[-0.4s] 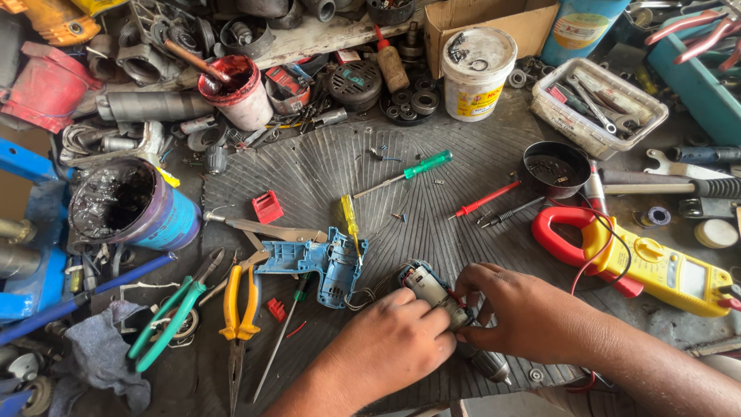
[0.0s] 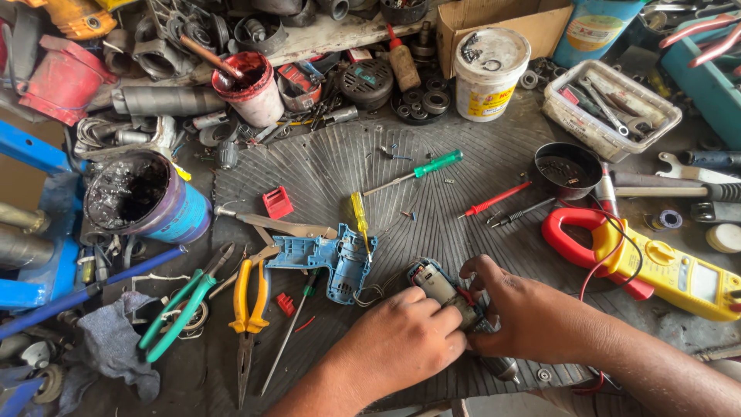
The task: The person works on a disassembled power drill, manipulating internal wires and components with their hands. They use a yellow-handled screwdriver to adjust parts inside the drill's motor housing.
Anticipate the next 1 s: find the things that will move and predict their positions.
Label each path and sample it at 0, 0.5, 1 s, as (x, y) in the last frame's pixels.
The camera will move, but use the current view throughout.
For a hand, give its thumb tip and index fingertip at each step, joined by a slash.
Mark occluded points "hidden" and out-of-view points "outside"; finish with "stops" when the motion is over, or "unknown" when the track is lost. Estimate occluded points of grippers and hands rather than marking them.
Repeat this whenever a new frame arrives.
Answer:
right hand: (469, 344)/(463, 273) (466, 348)/(463, 272) (457, 355)/(459, 277)

